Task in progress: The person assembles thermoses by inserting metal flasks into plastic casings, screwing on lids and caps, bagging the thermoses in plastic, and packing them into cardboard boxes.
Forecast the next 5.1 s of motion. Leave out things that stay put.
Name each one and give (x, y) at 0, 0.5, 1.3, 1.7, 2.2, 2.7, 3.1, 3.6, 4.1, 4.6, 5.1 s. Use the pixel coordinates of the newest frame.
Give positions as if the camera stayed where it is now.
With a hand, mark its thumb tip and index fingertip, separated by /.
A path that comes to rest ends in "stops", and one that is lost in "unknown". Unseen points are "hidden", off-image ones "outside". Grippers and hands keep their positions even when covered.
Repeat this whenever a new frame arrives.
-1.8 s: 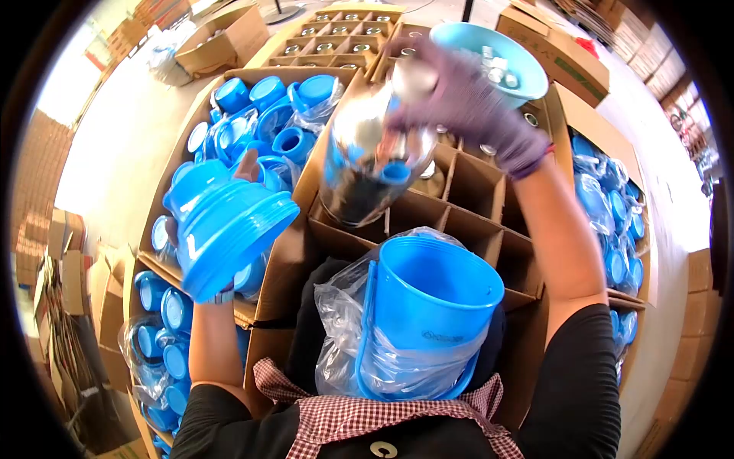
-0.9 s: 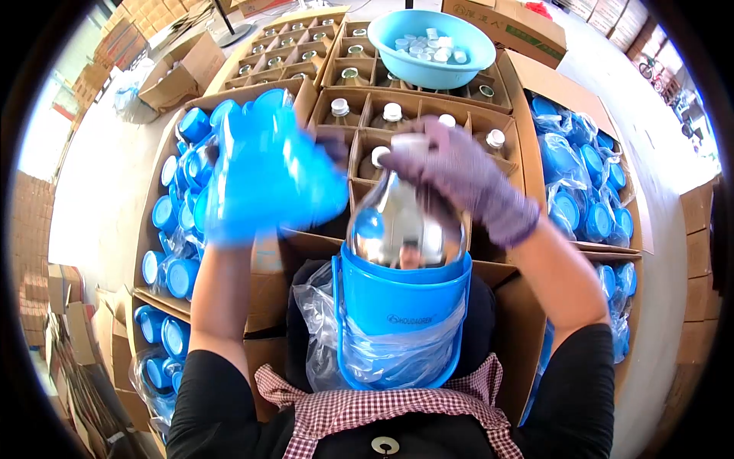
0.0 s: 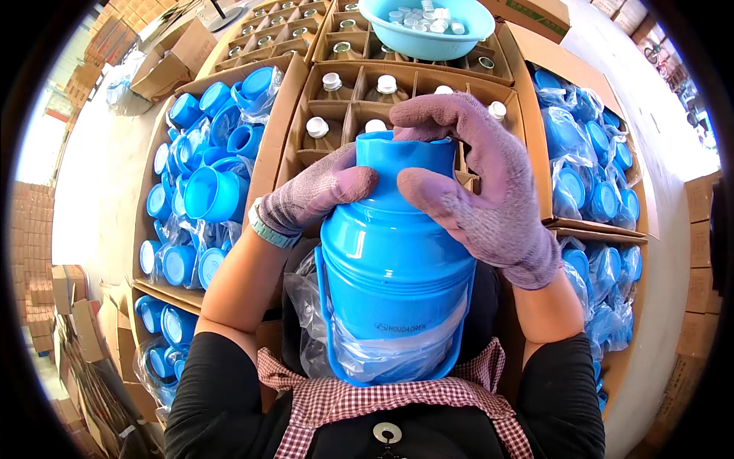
silver flask with white stopper: (402, 171) (406, 153) (464, 368) hidden hidden hidden hidden (154, 239) (123, 224) (105, 214) (93, 207)
blue thermos casing with handle: (397, 321) (401, 324) (351, 430) outside (342, 450) (358, 433) (343, 453) (352, 392) (376, 340) (402, 338) (355, 349)
blue thermos top with spout: (399, 212) (407, 213) (396, 409) outside outside outside outside (254, 327) (182, 268) (176, 244) (182, 257)
clear plastic bag: (373, 348) (388, 352) outside outside outside outside outside outside (368, 434) (396, 439) (375, 449)
left hand: (371, 175)/(414, 148) (421, 214)/(380, 171) (339, 200)/(406, 171) outside/(342, 421) outside/(368, 456) outside/(394, 425) outside/(353, 434) (240, 403)/(262, 360) (218, 346)/(243, 324) (215, 345)/(252, 327) (193, 386)/(223, 317)
right hand: (388, 194)/(403, 118) (467, 194)/(409, 122) outside outside outside outside outside outside/(583, 413) (491, 400)/(496, 362) (528, 382)/(531, 340) (523, 344)/(519, 333)

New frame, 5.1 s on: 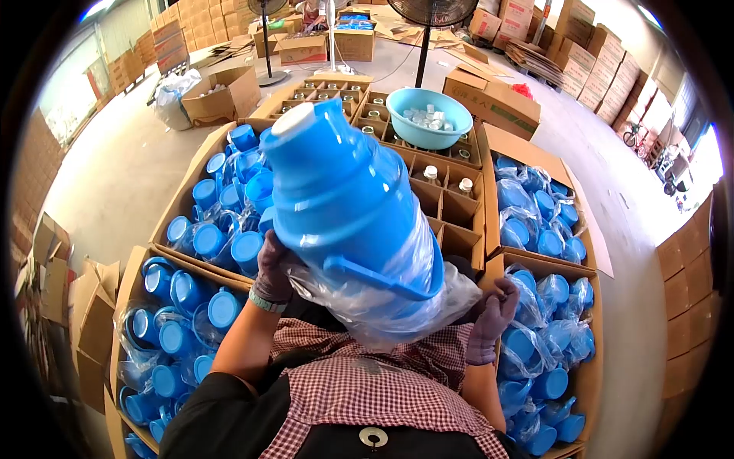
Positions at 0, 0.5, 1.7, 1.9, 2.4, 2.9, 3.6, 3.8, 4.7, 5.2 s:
silver flask with white stopper: (294, 119) (460, 321) hidden hidden hidden hidden hidden hidden hidden hidden
blue thermos casing with handle: (373, 252) (417, 307) (590, 403) (593, 401) (575, 397) hidden hidden hidden hidden hidden
blue thermos top with spout: (321, 161) (445, 314) (584, 457) (612, 433) (596, 378) hidden hidden hidden hidden hidden
clear plastic bag: (384, 298) (388, 283) (589, 408) (594, 408) (572, 400) hidden hidden hidden hidden hidden
blue thermos casing with handle: hidden hidden hidden hidden hidden hidden hidden hidden (627, 259) (364, 289)
clear plastic bag: hidden hidden hidden hidden hidden hidden hidden hidden (640, 274) (427, 246)
blue cup cap: hidden hidden hidden (584, 343) (584, 343) (586, 338) (579, 382) stops
left hand: (266, 241)/(303, 215) (332, 291)/(390, 257) (517, 400)/(557, 390) (484, 351)/(515, 327) (424, 304)/(444, 276) (402, 272)/(413, 246) (537, 402)/(570, 388) (526, 413)/(565, 396) (493, 449)/(586, 391) (355, 254)/(378, 205)
right hand: (477, 291)/(472, 282) (465, 365)/(498, 293) (575, 453)/(592, 452) (599, 439)/(621, 424) (602, 385)/(599, 370) (591, 339)/(597, 337) (581, 374)/(596, 377) (576, 362)/(590, 353) (692, 237)/(693, 197) (480, 147)/(442, 123)

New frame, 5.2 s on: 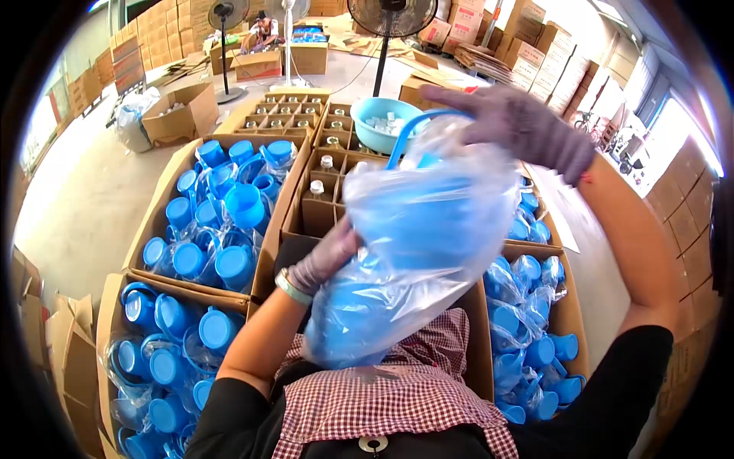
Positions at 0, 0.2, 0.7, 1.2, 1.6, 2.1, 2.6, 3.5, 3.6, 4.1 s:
blue thermos casing with handle: (390, 270) (398, 285) (395, 276) (397, 250) (389, 252) (391, 251) (390, 259) (391, 245) (392, 243) (386, 250)
blue thermos top with spout: (442, 184) (429, 218) (406, 210) (403, 200) (392, 201) (394, 201) (393, 201) (393, 200) stops
clear plastic bag: (419, 235) (404, 281) (358, 328) (376, 298) (376, 298) (376, 298) (376, 298) (376, 298) (376, 298) (368, 300)
left hand: (372, 242)/(375, 202) (378, 311)/(374, 256) (329, 333)/(340, 318) (381, 192)/(385, 189) (370, 193)/(372, 192) (371, 191)/(375, 191) (361, 195)/(365, 200) (355, 168)/(370, 173) (340, 167)/(358, 172) (349, 184)/(372, 196)
right hand: (470, 144)/(439, 126) (442, 226)/(412, 212) (385, 339)/(363, 321) (547, 250)/(582, 209) (540, 235)/(578, 193) (538, 242)/(568, 189) (423, 235)/(420, 209) (433, 180)/(407, 179) (443, 184)/(418, 179) (412, 232)/(405, 200)

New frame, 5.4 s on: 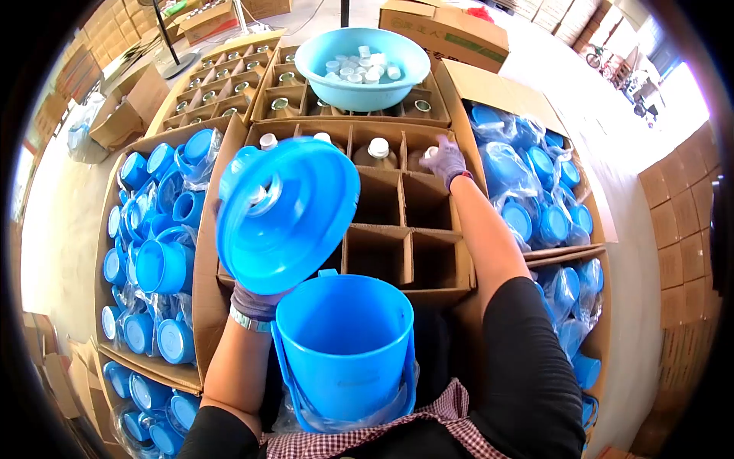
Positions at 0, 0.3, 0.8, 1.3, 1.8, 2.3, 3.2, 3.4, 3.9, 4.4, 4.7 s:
blue thermos casing with handle: (344, 350) (344, 350) (344, 350) (344, 350) (344, 350) (349, 389) (313, 377) (350, 397) outside outside outside
blue thermos top with spout: (284, 212) (282, 211) (221, 184) (192, 319) (342, 254) (334, 298) (305, 292) (342, 300) outside outside outside
clear plastic bag: (344, 419) (344, 419) (344, 419) (344, 419) (344, 419) (344, 419) (306, 431) (332, 438) outside (308, 456) outside
silver flask with white stopper: (429, 160) (430, 152) (456, 106) (344, 247) (347, 320) (334, 286) (310, 218) (345, 215) hidden hidden hidden
left hand: (233, 205)/(273, 174) (226, 209)/(266, 176) (220, 142)/(276, 119) (141, 232)/(178, 195) (292, 218)/(359, 200) (281, 286)/(343, 226) (291, 250)/(342, 226) (292, 241)/(329, 205) outside outside outside
right hand: (420, 160)/(435, 140) (432, 142)/(448, 113) unknown

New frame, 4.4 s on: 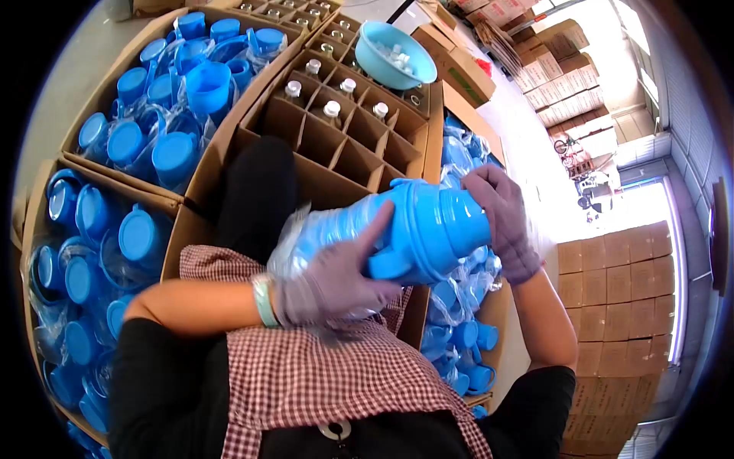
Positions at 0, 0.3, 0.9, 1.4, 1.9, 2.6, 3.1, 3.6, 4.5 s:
blue thermos casing with handle: (356, 241) (341, 248) (343, 233) (361, 223) (372, 231) (398, 192) (376, 177) (351, 190) (436, 309)
blue thermos top with spout: (445, 227) (423, 213) (410, 183) (430, 178) (435, 176) (328, 78) (296, 68) (308, 73) (452, 329)
clear plastic bag: (310, 247) (300, 272) (309, 247) (339, 264) (343, 265) (387, 198) (375, 196) (343, 232) (409, 281)
silver flask with white stopper: hidden hidden hidden (483, 158) (468, 154) hidden hidden (332, 16) (420, 334)
left hand: (383, 285)/(384, 194) (374, 261)/(383, 181) (381, 259)/(359, 166) (380, 232)/(379, 153) (359, 191)/(344, 130) (245, 139)/(286, 132) (231, 117)/(275, 126) (226, 126)/(255, 122) (450, 276)/(453, 260)
right hand: (467, 188)/(468, 180) (446, 192)/(449, 164) (421, 167)/(437, 127) (438, 177)/(450, 120) (500, 225)/(523, 145) (455, 244)/(475, 229) (412, 246)/(430, 230) (436, 240)/(438, 228) (430, 370)/(473, 313)

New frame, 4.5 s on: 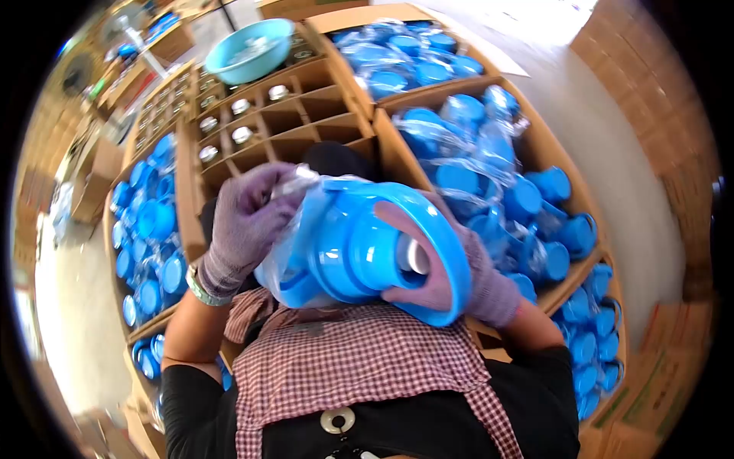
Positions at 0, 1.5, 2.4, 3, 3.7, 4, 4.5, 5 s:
blue thermos casing with handle: (315, 247) (513, 156) (517, 171) (517, 171) (517, 171) (517, 171) (517, 171) hidden
blue thermos top with spout: (378, 247) (532, 140) (526, 151) (526, 151) (526, 151) (526, 151) (526, 151) hidden
clear plastic bag: (292, 235) (509, 151) hidden hidden hidden hidden hidden hidden
silver flask with white stopper: (413, 255) hidden (529, 148) (529, 148) (529, 148) (529, 148) (529, 148) hidden
blue cup cap: (500, 103) (500, 103) (500, 103) (500, 103) (500, 103) (499, 97) (537, 107) (534, 142)
left hand: (307, 201)/(308, 179) (255, 336)/(256, 332) (264, 312)/(264, 312) (260, 325)/(263, 324) (254, 236)/(264, 225) (252, 203)/(255, 197) (265, 181)/(268, 175) (259, 191)/(262, 182)
right hand: (387, 312)/(382, 210) (538, 143)/(543, 120) (433, 315)/(433, 319) (420, 310)/(419, 303) (459, 148)/(461, 149) (502, 105)/(504, 87) (531, 112)/(549, 95) (497, 112)/(497, 105)

